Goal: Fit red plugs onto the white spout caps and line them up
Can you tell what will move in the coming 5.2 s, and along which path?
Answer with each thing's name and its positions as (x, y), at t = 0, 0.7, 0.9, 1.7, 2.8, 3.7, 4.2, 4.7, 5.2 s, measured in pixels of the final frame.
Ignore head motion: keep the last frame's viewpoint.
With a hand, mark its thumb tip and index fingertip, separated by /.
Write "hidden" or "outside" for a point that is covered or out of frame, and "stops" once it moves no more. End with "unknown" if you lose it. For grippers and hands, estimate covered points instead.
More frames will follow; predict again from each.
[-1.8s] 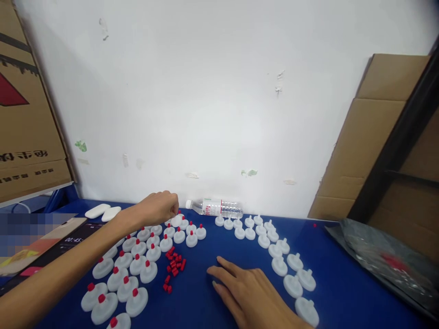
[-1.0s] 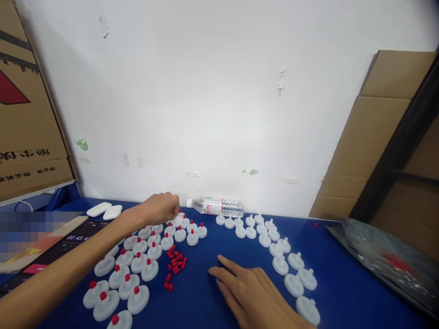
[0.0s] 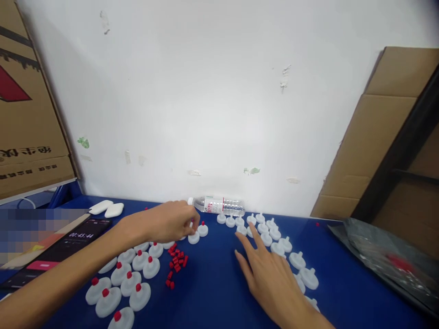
white spout cap: (252, 231) (247, 233) (246, 234) (241, 254) (228, 263) (226, 263) (227, 266) (234, 257) (231, 263)
small red plug: hidden hidden hidden hidden (208, 248) (218, 253) (221, 257) hidden hidden
left hand: (186, 229)/(191, 236) (179, 252)/(184, 258) (182, 254)/(185, 260) (179, 266)/(185, 268) (203, 252)/(207, 255) (216, 258)/(223, 260) (220, 258)/(229, 269) (240, 257)/(246, 251) (239, 286)/(239, 277)
right hand: (241, 254)/(236, 234) (247, 250)/(244, 234) (245, 250)/(243, 228) (245, 258)/(235, 246) (238, 277)/(219, 274) (234, 275)/(216, 270) (230, 277)/(215, 275) (246, 264)/(217, 254) (239, 276)/(217, 271)

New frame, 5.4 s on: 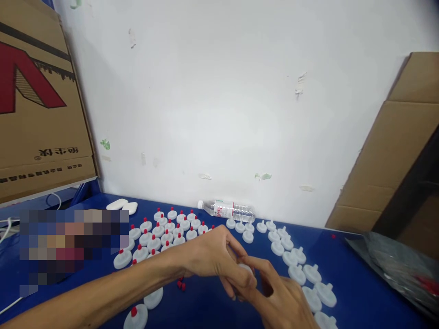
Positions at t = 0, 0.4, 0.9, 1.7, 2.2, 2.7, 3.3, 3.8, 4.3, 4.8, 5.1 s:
white spout cap: (245, 271) hidden hidden (148, 214) stops
white spout cap: (248, 237) (248, 237) (248, 237) (248, 237) (248, 237) (248, 234) (235, 257) stops
left hand: (255, 291)/(254, 285) (254, 269)/(256, 254) (212, 203)/(208, 207) (161, 199)/(160, 195) (167, 186)/(185, 181) (186, 195)/(205, 192) (201, 220)/(225, 207) (201, 219)/(223, 207) (201, 233)/(223, 227) stops
right hand: (251, 287)/(230, 275) (252, 271)/(236, 269) (246, 270)/(230, 252) (249, 273)/(231, 266) (248, 269)/(233, 259) (240, 259)/(238, 236) (240, 270)/(229, 256) (238, 273)/(227, 259) stops

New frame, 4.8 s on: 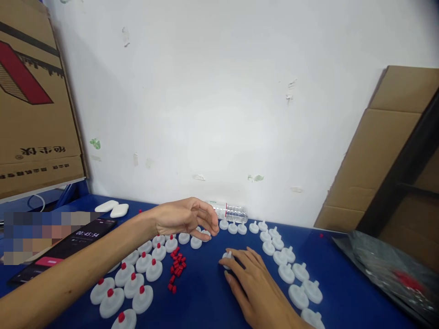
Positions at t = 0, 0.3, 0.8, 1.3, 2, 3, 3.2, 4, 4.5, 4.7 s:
white spout cap: (227, 259) (227, 258) (227, 259) (227, 259) (226, 259) (227, 259) (228, 259) (228, 259) (228, 272) (227, 267)
left hand: (191, 235)/(213, 228) (191, 235)/(213, 228) (189, 234)/(214, 227) (190, 232)/(214, 225) (194, 234)/(215, 225) (193, 226)/(211, 219) (194, 242)/(209, 245) (178, 261)/(181, 269) (200, 258)/(207, 261) (221, 250)/(228, 255)
right hand: (231, 274)/(218, 263) (231, 275)/(218, 263) (232, 275)/(218, 263) (232, 274)/(218, 263) (233, 275)/(218, 264) (232, 275)/(219, 263) (233, 275)/(218, 264) (233, 276)/(219, 264) (232, 276)/(219, 274) (230, 280)/(216, 279)

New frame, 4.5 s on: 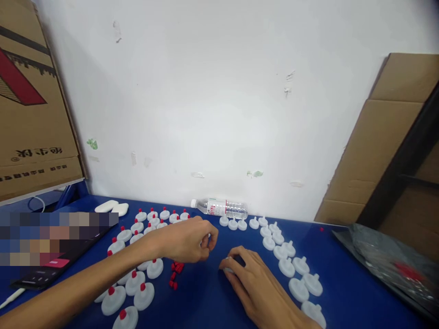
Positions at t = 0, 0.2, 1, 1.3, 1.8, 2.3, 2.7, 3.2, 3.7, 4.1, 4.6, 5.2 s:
white spout cap: (228, 268) (227, 263) (232, 261) (235, 260) (235, 275) (235, 267) (233, 260) (207, 215) (204, 220) stops
white spout cap: (269, 243) (269, 243) (269, 243) (269, 243) (269, 243) (269, 243) (269, 243) (269, 243) (269, 243) (269, 243) (253, 248) (235, 253)
small red plug: hidden hidden (229, 256) hidden hidden hidden hidden hidden hidden hidden hidden (205, 216)
left hand: (201, 255)/(207, 258) (221, 247)/(229, 251) (231, 262)/(230, 261) (236, 265)/(240, 241) (233, 307)/(245, 284) (238, 294)/(247, 267) (233, 252)/(231, 262) (203, 211)/(206, 217) (201, 216)/(203, 219) (203, 211)/(204, 210) (206, 218)/(205, 222) (168, 288)/(169, 283)
right hand: (232, 272)/(220, 270) (231, 276)/(217, 275) (232, 273)/(217, 270) (240, 270)/(221, 267) (230, 282)/(221, 280) (239, 276)/(224, 276) (243, 266)/(218, 261) (236, 269)/(219, 257) (237, 276)/(219, 274) (238, 275)/(220, 273) (245, 253)/(237, 240) (235, 266)/(223, 257)

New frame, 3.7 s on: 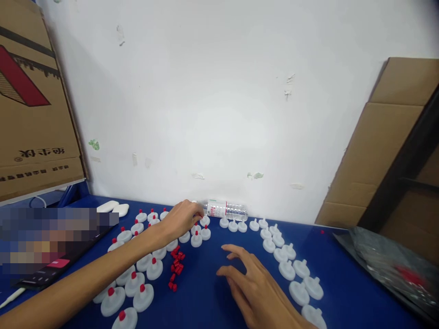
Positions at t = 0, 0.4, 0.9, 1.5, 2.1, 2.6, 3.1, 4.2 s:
white spout cap: (269, 246) (269, 246) (252, 250) (235, 254) (223, 272) (226, 276) hidden (207, 245)
left hand: (201, 217)/(203, 220) (203, 212)/(204, 212) (206, 219)/(205, 223) (167, 290)/(169, 284) (206, 262)/(210, 267) (215, 274)/(220, 279) (208, 280)/(214, 287) (207, 235)/(204, 238)
right hand: (237, 278)/(219, 276) (238, 276)/(220, 274) (244, 255)/(237, 242) (235, 268)/(223, 259) (228, 288)/(211, 284) (227, 290)/(210, 290) (220, 294)/(210, 296) (226, 283)/(213, 270)

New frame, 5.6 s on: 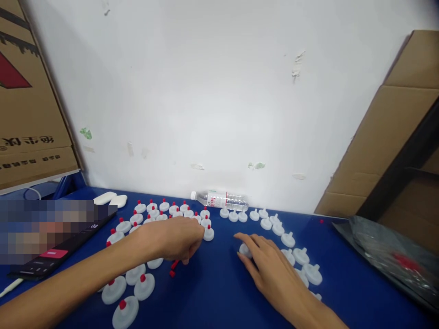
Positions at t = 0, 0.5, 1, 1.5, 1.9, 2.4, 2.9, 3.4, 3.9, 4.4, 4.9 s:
white spout cap: (245, 249) (241, 257) (237, 258) (237, 256) (240, 250) (236, 255) (213, 257) (208, 246) stops
white spout cap: (288, 239) (288, 239) (288, 239) (288, 239) (288, 239) (288, 239) (288, 239) hidden hidden hidden (243, 241)
small red plug: hidden hidden hidden (226, 248) (222, 248) (218, 248) (214, 248) (208, 238) stops
left hand: (179, 258)/(186, 268) (173, 261)/(182, 265) (195, 253)/(203, 260) (223, 253)/(227, 257) (219, 245)/(223, 254) (225, 248)/(215, 259) (190, 251)/(192, 257) (178, 250)/(178, 258) (179, 240)/(184, 250) (200, 225)/(203, 233) (204, 225)/(208, 232)
right hand: (243, 253)/(235, 236) (238, 260)/(229, 244) (238, 266)/(227, 243) (236, 263)/(230, 238) (244, 257)/(233, 228) (233, 260)/(229, 239) (224, 279)/(215, 273) (246, 242)/(249, 229) (254, 245)/(260, 237) (248, 250)/(253, 234) (235, 261)/(232, 243)

